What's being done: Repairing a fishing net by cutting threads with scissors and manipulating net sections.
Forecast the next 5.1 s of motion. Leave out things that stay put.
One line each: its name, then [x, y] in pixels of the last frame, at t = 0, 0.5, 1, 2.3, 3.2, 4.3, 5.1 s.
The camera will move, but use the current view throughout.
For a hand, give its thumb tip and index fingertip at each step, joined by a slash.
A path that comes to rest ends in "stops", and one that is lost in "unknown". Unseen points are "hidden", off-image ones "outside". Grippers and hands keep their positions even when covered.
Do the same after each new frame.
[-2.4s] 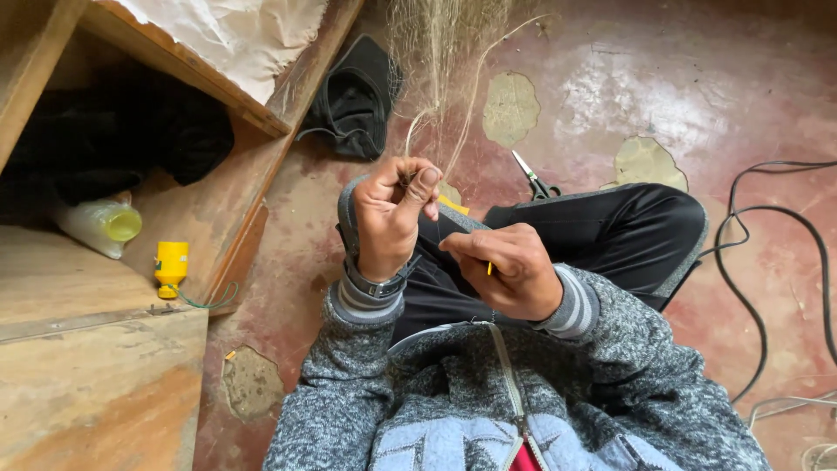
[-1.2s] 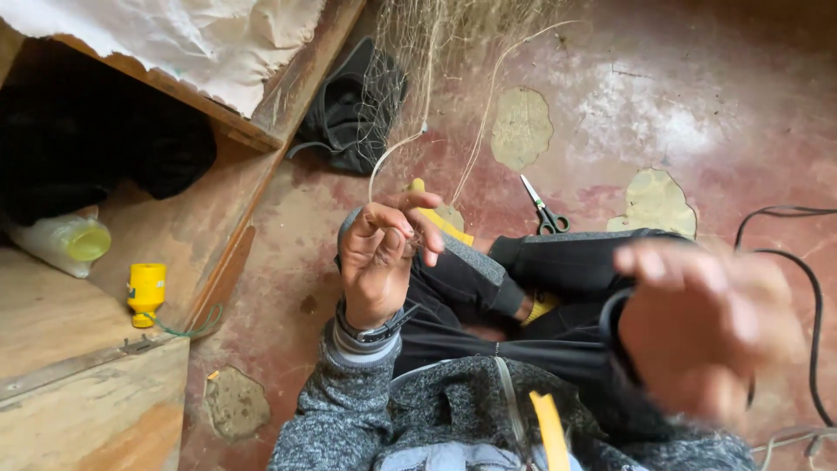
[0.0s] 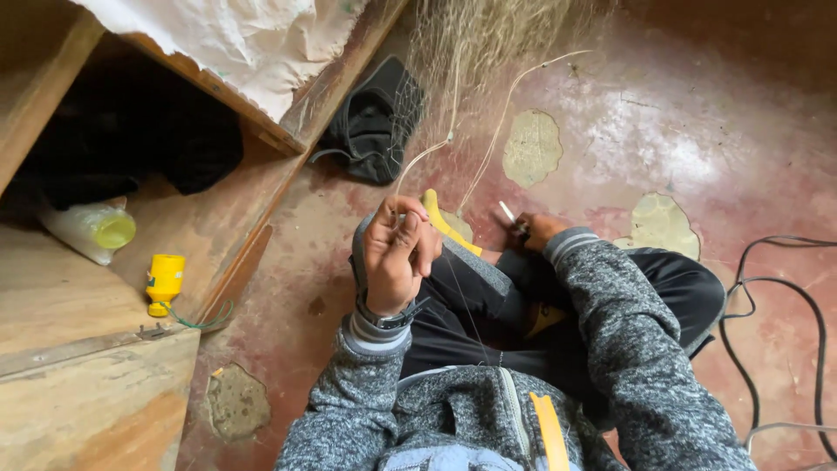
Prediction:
black-handled scissors: [515, 222] [502, 258] [480, 249] hidden [540, 215] stops
fishing net with edge cord: [471, 63] [486, 77] [490, 93] [509, 46] [569, 16] outside [563, 0]
left hand: [410, 217]/[422, 219] [433, 218]/[444, 220] [443, 226]/[456, 226] [391, 188]/[415, 187] [497, 152]/[510, 147] [506, 95]/[513, 104] [506, 103]/[508, 108]
right hand: [526, 242]/[518, 225] [500, 270]/[503, 232] [484, 266]/[482, 237] [595, 176]/[524, 133] [585, 181]/[569, 171] [624, 117]/[615, 117] [564, 140]/[560, 139]

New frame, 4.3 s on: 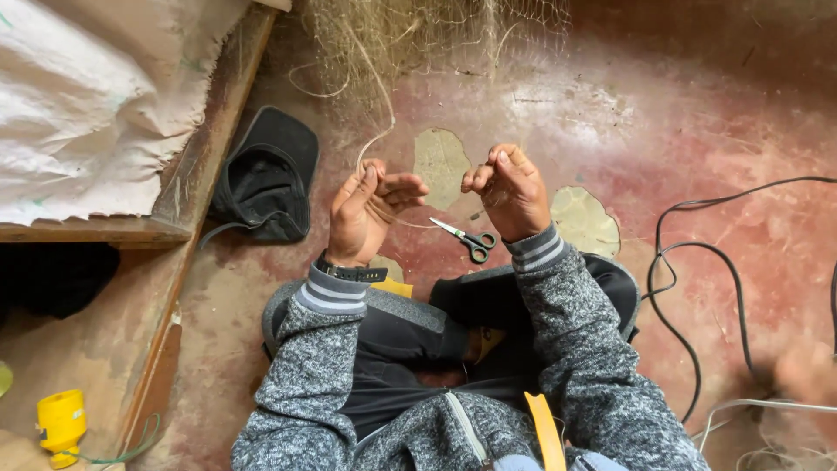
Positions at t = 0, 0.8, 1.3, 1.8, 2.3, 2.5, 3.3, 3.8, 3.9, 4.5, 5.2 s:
yellow netting needle: [545, 432] [545, 432] [545, 432] [545, 432] [545, 432] [545, 432] [545, 432] [374, 242] [377, 237] [312, 235] [315, 236]
fishing net with edge cord: [425, 46] [399, 59] [406, 59] [404, 59] [409, 58] [409, 57] [420, 56] [431, 59] [422, 62] [389, 64] [376, 80]
left hand: [369, 168]/[380, 174] [372, 175]/[378, 178] [371, 173]/[377, 178] [369, 174]/[378, 179] [369, 175]/[378, 182] [368, 173]/[379, 179] outside/[516, 456] [410, 269]/[401, 264] [415, 253]/[410, 265] [320, 225]/[333, 221] [327, 234]/[334, 226]
right hand: [503, 156]/[494, 156] [441, 204]/[438, 201] [456, 192]/[450, 192] [457, 188]/[451, 186] [456, 190]/[450, 185] [457, 190]/[451, 185] [467, 191]/[454, 193] [487, 188]/[448, 176] [477, 189]/[434, 181] [495, 168]/[483, 139] [452, 221]/[429, 192]

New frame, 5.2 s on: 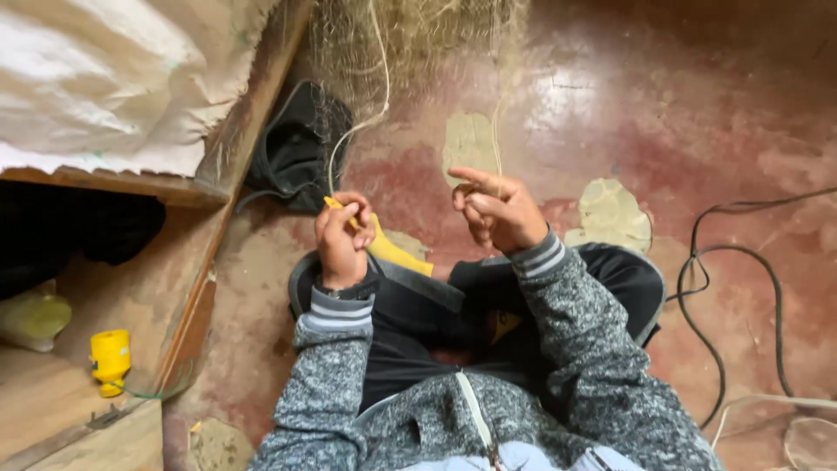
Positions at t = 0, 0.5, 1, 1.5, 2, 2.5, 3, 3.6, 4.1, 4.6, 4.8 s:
yellow netting needle: [343, 212] [353, 244] [363, 246] [448, 257] [314, 181] [303, 190] [304, 190] [292, 192] [300, 192] [302, 189] [302, 185]
fishing net with edge cord: [412, 55] [416, 60] [424, 64] [466, 58] [465, 38] [430, 48] [432, 48] [431, 39] [420, 41] [416, 36] [406, 34]
left hand: [354, 205]/[361, 198] [365, 237]/[378, 234] [389, 233]/[378, 230] [426, 230]/[481, 237] [342, 163]/[345, 181] [312, 163]/[316, 184] [314, 163]/[321, 184] [309, 170]/[316, 191] [308, 174]/[315, 194] [287, 163]/[311, 160] [326, 168]/[337, 151]
right hand: [475, 200]/[455, 171] [537, 187]/[518, 200] [526, 186]/[501, 172] [515, 210]/[503, 172] [649, 171]/[619, 122] [635, 153]/[623, 133] [641, 150]/[621, 137] [638, 152]/[616, 141] [643, 153]/[609, 148] [639, 153]/[593, 150] [560, 187]/[530, 160]

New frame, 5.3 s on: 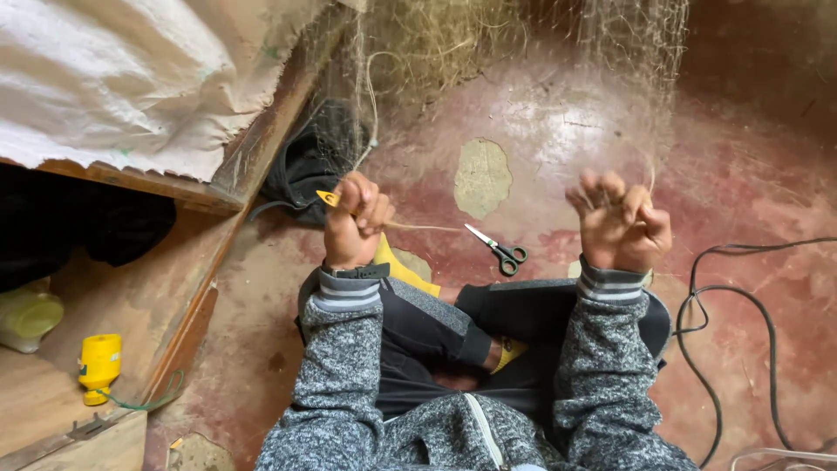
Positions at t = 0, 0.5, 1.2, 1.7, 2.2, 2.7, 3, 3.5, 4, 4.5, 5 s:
yellow netting needle: [333, 200] [341, 197] [334, 200] [320, 201] [320, 195] [322, 193] [322, 194] [324, 198] [372, 201] [421, 205] [400, 210]
fishing net with edge cord: [458, 59] [453, 52] [470, 46] [469, 41] [487, 44] [493, 50] [487, 50] [490, 38] [492, 43] stops
left hand: [350, 182]/[365, 200] [341, 162]/[360, 201] [360, 182]/[372, 185] [342, 178]/[353, 175] [338, 167]/[350, 160] [339, 164]/[352, 156] [337, 163]/[351, 156] [320, 165]/[337, 151] [488, 230]/[506, 244] [422, 189]/[455, 204] [402, 189]/[427, 196]
right hand: [648, 209]/[632, 223] [559, 192]/[556, 193] [634, 163]/[616, 160] [661, 170]/[644, 187] [667, 179]/[655, 173] [664, 179]/[652, 176] [661, 180]/[649, 174] [588, 187]/[592, 179] [554, 186]/[522, 189] [563, 197]/[551, 207] [593, 199]/[549, 168]

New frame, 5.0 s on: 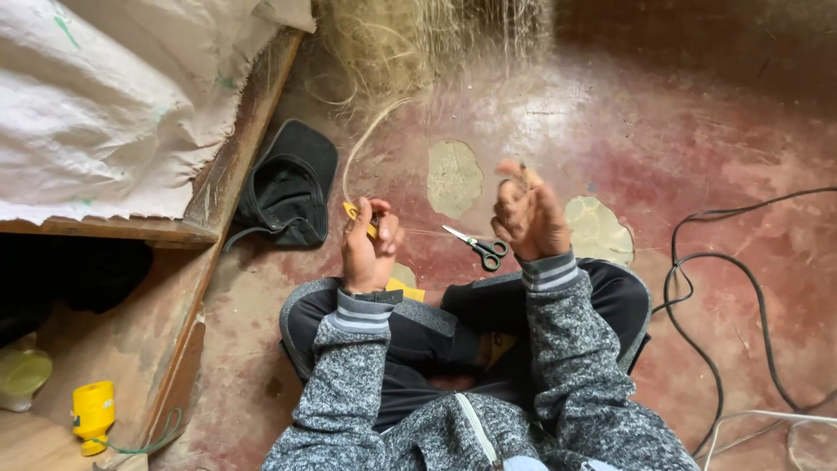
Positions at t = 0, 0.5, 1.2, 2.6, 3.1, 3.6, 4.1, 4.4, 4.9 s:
yellow netting needle: [362, 221] [345, 229] [348, 228] [324, 295] [365, 287] [317, 347] [425, 227] [362, 219] [355, 215]
fishing net with edge cord: [425, 52] [430, 51] [429, 53] [391, 92] [409, 77] [454, 75] [454, 84] [432, 72] [397, 71]
left hand: [362, 201]/[387, 204] [338, 201]/[362, 210] [352, 202]/[368, 194] [309, 264]/[325, 258] [355, 257]/[376, 254] [348, 342]/[341, 304] [379, 214]/[449, 172] [388, 220]/[405, 202] [384, 196]/[392, 187]
right hand: [545, 187]/[501, 162] [558, 167]/[544, 168] [567, 172]/[548, 162] [513, 209]/[501, 215] [534, 191]/[528, 206] [571, 176]/[562, 197] [522, 236]/[516, 242] [530, 213]/[529, 223] [527, 188]/[520, 204]

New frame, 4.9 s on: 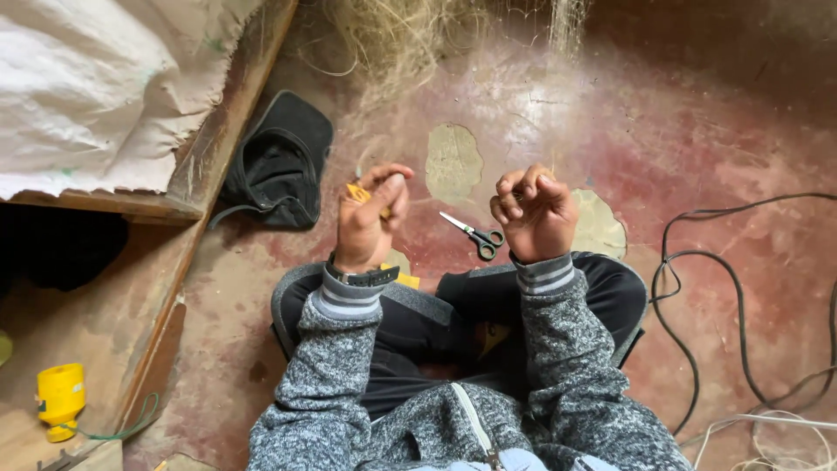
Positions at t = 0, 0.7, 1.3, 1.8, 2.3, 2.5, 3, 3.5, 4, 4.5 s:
black-handled scissors: [475, 235] [475, 235] [475, 235] [462, 223] [474, 219] [484, 216] [474, 210] [464, 247] [444, 278] [429, 282]
yellow netting needle: [365, 199] [366, 208] [353, 211] [348, 214] [339, 224] [338, 223] [348, 218] [350, 224] [344, 233] [340, 232]
fishing net with edge cord: [418, 46] [409, 55] [385, 62] [375, 68] [359, 78] [355, 79] [369, 75] [361, 80] [362, 92] [358, 89]
left hand: [398, 180]/[405, 171] [393, 190]/[384, 171] [381, 186]/[386, 186] [384, 191]/[387, 192] [376, 201]/[378, 198] [375, 201]/[378, 199] [378, 202]/[383, 198] [369, 202]/[372, 198] [372, 217]/[376, 213] [370, 219]/[374, 214]
right hand: [544, 180]/[536, 196] [519, 180]/[504, 188] [545, 162]/[530, 145] [475, 242]/[478, 231] [488, 230]/[494, 229] [485, 232]/[492, 231] [481, 231]/[486, 225] [465, 265]/[460, 247] [462, 320]/[443, 287] [448, 323]/[429, 290]

